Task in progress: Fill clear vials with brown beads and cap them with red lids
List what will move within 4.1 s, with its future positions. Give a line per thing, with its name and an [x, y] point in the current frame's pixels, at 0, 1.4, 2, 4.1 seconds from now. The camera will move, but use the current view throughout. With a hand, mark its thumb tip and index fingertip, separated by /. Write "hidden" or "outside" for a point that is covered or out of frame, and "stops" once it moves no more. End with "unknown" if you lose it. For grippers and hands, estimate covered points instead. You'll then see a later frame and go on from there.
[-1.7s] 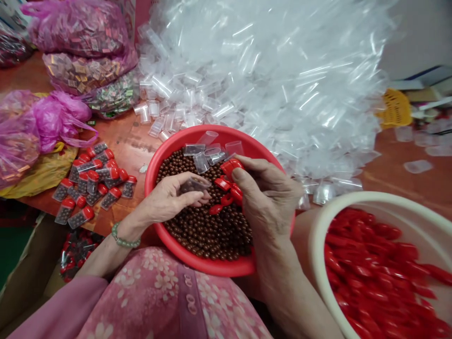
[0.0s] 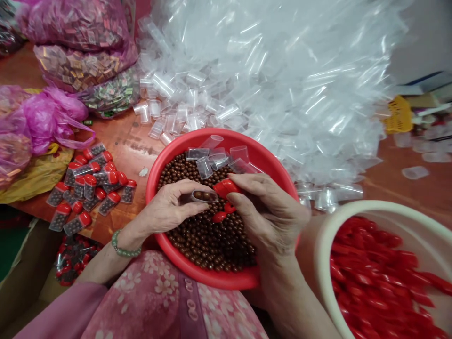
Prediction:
clear vial with brown beads: [201, 197] [194, 195] [196, 198] [181, 226]
red lid: [225, 187] [218, 190] [204, 189] [183, 209]
left hand: [210, 208]/[217, 198] [207, 203]/[216, 195] [209, 206]/[216, 204] [177, 192]/[189, 187]
right hand: [226, 195]/[234, 178] [221, 197]/[219, 181] [207, 195]/[202, 186] [177, 224]/[180, 196]

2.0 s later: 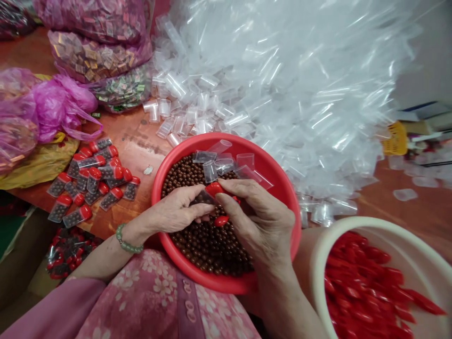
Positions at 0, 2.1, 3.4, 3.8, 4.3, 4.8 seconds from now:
clear vial with brown beads: [203, 199] [187, 226] hidden hidden hidden hidden
red lid: [215, 190] [190, 209] hidden hidden hidden hidden
clear vial with brown beads: [210, 171] [210, 171] [194, 197] [198, 212] [209, 220] [209, 200]
left hand: [218, 208]/[223, 206] [185, 191]/[197, 187] [106, 244]/[108, 237] [190, 232]/[194, 218] [208, 227]/[205, 217] [211, 209]/[209, 200]
right hand: [217, 197]/[214, 187] [183, 223]/[191, 195] [185, 200]/[196, 201] [184, 211]/[196, 210] [193, 210]/[200, 219] [223, 188]/[214, 180]

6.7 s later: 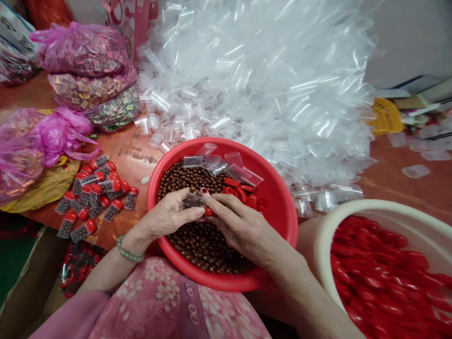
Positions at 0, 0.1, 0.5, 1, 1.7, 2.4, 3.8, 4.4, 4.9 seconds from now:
clear vial with brown beads: [195, 201] [197, 200] [197, 204] [195, 204] [195, 203] [196, 201] [186, 219] [98, 265] hidden
red lid: [208, 211] [215, 207] [210, 193] [213, 194] [204, 193] [203, 190] [187, 205] [104, 258] hidden
clear vial with brown beads: [193, 161] [193, 161] [193, 161] [193, 161] [193, 161] [193, 161] [193, 161] [190, 167] [189, 175]
left hand: [214, 211]/[207, 203] [215, 211]/[209, 204] [209, 214]/[206, 219] [207, 215]/[203, 222] [214, 214]/[209, 211] [207, 209]/[206, 208] [186, 196]/[194, 206] [104, 250]/[110, 255] unknown
right hand: [212, 216]/[198, 195] [218, 212]/[206, 194] [212, 200]/[206, 188] [215, 198]/[209, 192] [206, 197]/[206, 187] [205, 196]/[206, 186] [177, 220]/[181, 195] [191, 170]/[189, 163] [186, 182]/[180, 174]

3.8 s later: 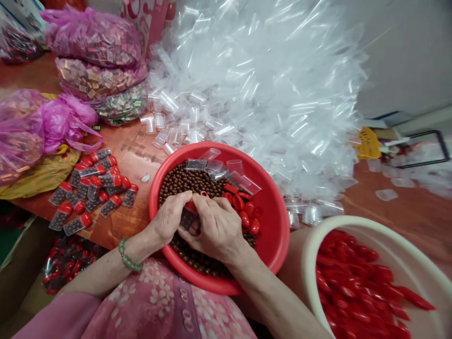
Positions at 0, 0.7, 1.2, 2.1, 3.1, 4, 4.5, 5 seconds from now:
clear vial with brown beads: [189, 219] [94, 259] hidden hidden hidden hidden hidden hidden
red lid: [191, 205] [102, 253] hidden hidden hidden hidden hidden hidden
clear vial with brown beads: [196, 165] [192, 169] [191, 176] [183, 201] [200, 197] [194, 192] [201, 200] [201, 201]
red lid: hidden hidden hidden hidden hidden [217, 210] [214, 195] [222, 192]
left hand: [190, 197]/[197, 207] [101, 245]/[107, 251] unknown
right hand: [179, 220]/[188, 194] [194, 171]/[192, 164] [188, 183]/[182, 174] [182, 212]/[175, 200] [202, 212]/[190, 190] [218, 204]/[218, 200] [221, 200]/[214, 193] [234, 196]/[221, 188]

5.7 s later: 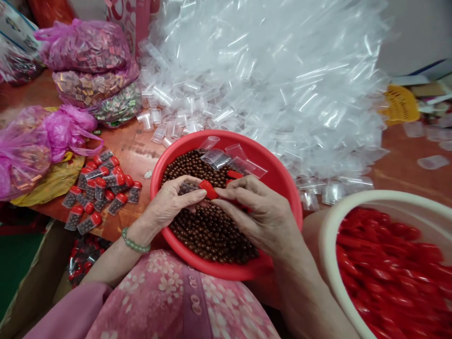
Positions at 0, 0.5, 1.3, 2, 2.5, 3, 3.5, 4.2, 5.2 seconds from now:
red lid: [208, 189] [205, 189] [207, 178] [211, 180] [209, 178] [224, 176] [201, 165] [197, 172] [195, 175]
left hand: [211, 194]/[206, 188] [209, 191]/[205, 189] [214, 202]/[207, 202] [210, 200]/[209, 191] [210, 205]/[212, 190] [205, 198]/[210, 179] [191, 176]/[208, 182] [204, 198]/[209, 188] [206, 195]/[207, 189]
right hand: [217, 201]/[211, 197] [214, 191]/[224, 184] [208, 181]/[205, 172] [211, 184]/[204, 175] [210, 183]/[204, 173] [223, 180]/[220, 169] [200, 165]/[199, 159] [196, 172]/[198, 170] [196, 172]/[202, 174]

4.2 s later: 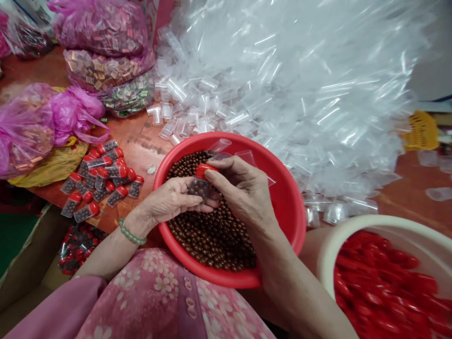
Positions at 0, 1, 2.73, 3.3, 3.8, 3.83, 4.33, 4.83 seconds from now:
clear vial with brown beads: [199, 187] [198, 187] [244, 169] [198, 186] [189, 194] [188, 195] [184, 194] [82, 246]
red lid: [206, 172] [203, 175] [262, 153] [203, 170] [192, 178] [191, 178] [186, 179] [90, 237]
left hand: [211, 201]/[216, 191] [213, 197]/[214, 191] [192, 166]/[204, 168] [192, 160]/[220, 178] [187, 165]/[212, 177] [186, 166]/[212, 177] [182, 171]/[200, 174] [79, 233]/[93, 233]
right hand: [205, 172]/[207, 170] [205, 172]/[211, 175] [207, 185]/[241, 151] [188, 194]/[200, 162] [182, 201]/[186, 173] [182, 201]/[185, 174] [177, 202]/[178, 173] [216, 175]/[214, 170]

